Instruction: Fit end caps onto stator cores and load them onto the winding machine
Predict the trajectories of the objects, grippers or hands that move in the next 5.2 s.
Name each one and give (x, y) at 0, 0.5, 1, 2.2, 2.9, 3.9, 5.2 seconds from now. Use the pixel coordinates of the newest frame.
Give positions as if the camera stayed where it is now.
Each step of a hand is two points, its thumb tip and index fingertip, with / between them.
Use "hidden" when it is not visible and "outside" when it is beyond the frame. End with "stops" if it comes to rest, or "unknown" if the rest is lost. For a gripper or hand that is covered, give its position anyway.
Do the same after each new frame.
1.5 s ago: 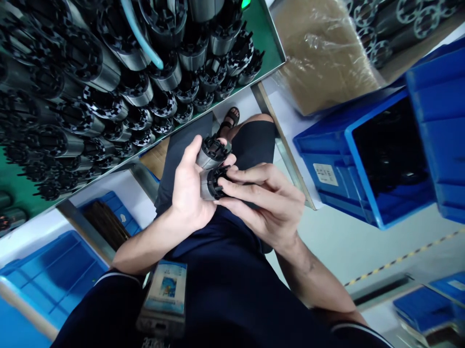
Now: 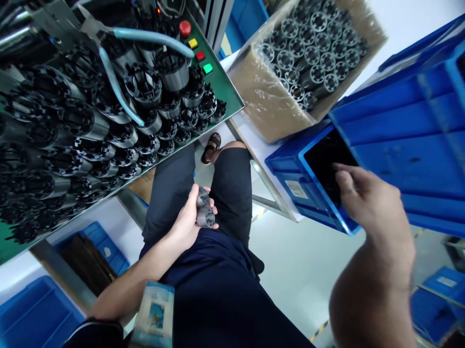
pair of steel stator cores: (204, 209) (204, 200) (202, 201) (222, 220) (212, 223) (196, 202) (194, 206)
black plastic end caps: hidden hidden (340, 189) (258, 210) (228, 218) (207, 216) (203, 218)
left hand: (199, 180)/(208, 191) (197, 174)/(208, 183) (205, 174)/(206, 183) (217, 190)/(239, 183) (215, 213)/(233, 184) (181, 166)/(202, 174) (169, 181)/(193, 178)
right hand: (333, 177)/(329, 169) (322, 182)/(324, 182) (323, 191)/(331, 185) (254, 212)/(257, 213) (228, 213)/(220, 212) (207, 234)/(206, 213) (209, 235)/(213, 205)

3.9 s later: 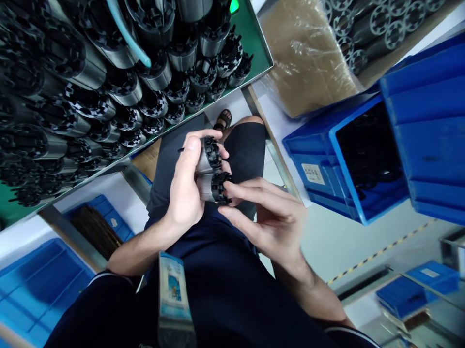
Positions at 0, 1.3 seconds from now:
left hand: (195, 122)/(218, 140) (181, 137)/(206, 144)
right hand: (217, 209)/(222, 184) (220, 210)/(232, 173)

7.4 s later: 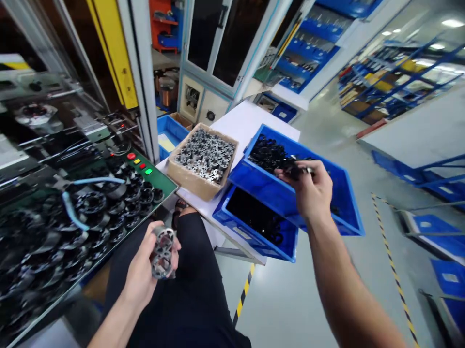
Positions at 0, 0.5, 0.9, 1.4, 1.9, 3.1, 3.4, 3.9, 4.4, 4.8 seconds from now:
pair of steel stator cores: (163, 253) (122, 294) (120, 298) (123, 298) (132, 293) (135, 291) (137, 293) (126, 287) (115, 291) (116, 294)
black plastic end cap: (294, 171) (124, 282) (127, 287) (135, 291) (138, 287) (140, 273) (138, 275) (126, 274) (119, 276) (120, 278)
black plastic end cap: hidden (138, 307) (137, 312) (146, 316) (147, 306) (149, 295) (149, 299) (172, 275) (137, 297) (132, 304)
left hand: (159, 224)/(171, 227) (99, 266)/(142, 256) (104, 281)/(143, 256) (110, 295)/(146, 260) (122, 281)/(146, 253) (123, 262)/(153, 260) (123, 261)/(154, 264) (113, 254)/(137, 263) (112, 267)/(128, 266) (110, 269)/(129, 266)
right hand: (294, 164)/(294, 169) (129, 306)/(127, 278) (129, 309)/(120, 278) (136, 315)/(130, 278) (134, 311)/(135, 270) (138, 290)/(133, 278) (138, 295)/(126, 291) (173, 279)/(156, 267) (136, 321)/(128, 302) (142, 321)/(135, 306)

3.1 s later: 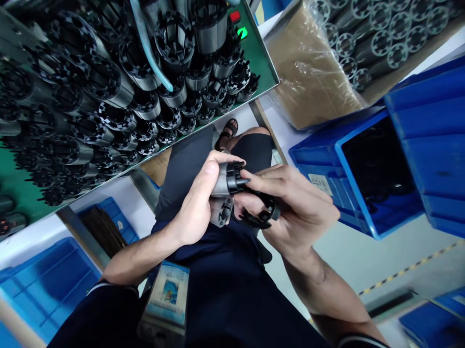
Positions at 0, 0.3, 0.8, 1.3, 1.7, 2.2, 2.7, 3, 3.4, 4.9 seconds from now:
pair of steel stator cores: (222, 193) (220, 195) (205, 184) (206, 186) (208, 189) (221, 193) (220, 196) (216, 191) (218, 189) (260, 203)
black plastic end cap: (236, 178) (229, 178) (205, 170) (211, 170) (213, 173) (219, 172) hidden hidden hidden hidden
black plastic end cap: (259, 210) (253, 213) (260, 194) (223, 199) (224, 206) (237, 203) hidden hidden hidden hidden
left hand: (217, 155)/(242, 168) (212, 153)/(237, 172) (196, 139)/(215, 164) (211, 154)/(217, 163) (212, 156)/(218, 162) (211, 160)/(221, 162) (212, 151)/(229, 176) (213, 176)/(226, 177) (216, 173)/(227, 175) (265, 165)/(274, 180)
right hand: (233, 195)/(234, 181) (227, 199)/(222, 191) (254, 196)/(242, 178) (215, 217)/(220, 203) (220, 220)/(225, 209) (216, 222)/(238, 199) (226, 211)/(226, 195) (356, 158)/(355, 149) (344, 181)/(343, 187) (305, 206)/(320, 191)

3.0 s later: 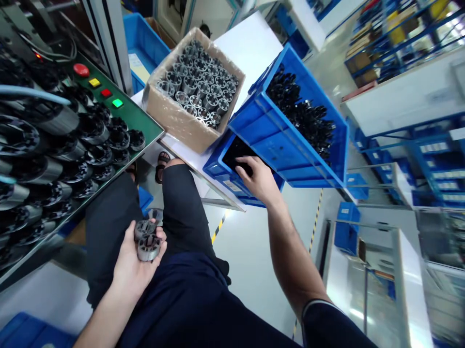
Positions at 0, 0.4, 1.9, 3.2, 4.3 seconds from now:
pair of steel stator cores: (147, 240) (149, 237) (157, 249) (118, 256) (117, 255)
black plastic end caps: hidden hidden (206, 215) (192, 243) (139, 257)
left hand: (141, 225)/(152, 222) (142, 221)/(153, 219) (143, 219)/(170, 219) (126, 246)/(133, 230) (76, 240)/(123, 221)
right hand: (235, 169)/(234, 163) (242, 183)/(244, 187) (197, 230)/(199, 215) (170, 250)/(169, 243) (141, 266)/(139, 243)

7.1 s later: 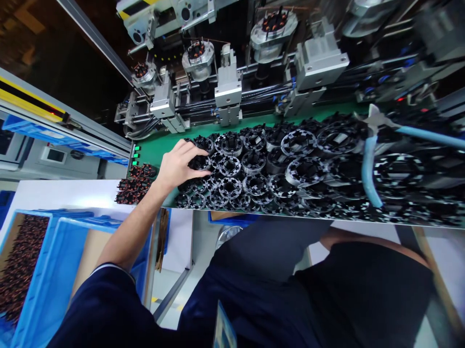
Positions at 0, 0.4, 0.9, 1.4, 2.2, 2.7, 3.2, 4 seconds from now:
pair of steel stator cores: hidden hidden hidden hidden outside outside outside (387, 312)
left hand: (211, 173)/(204, 155) (208, 176)/(193, 141) unknown

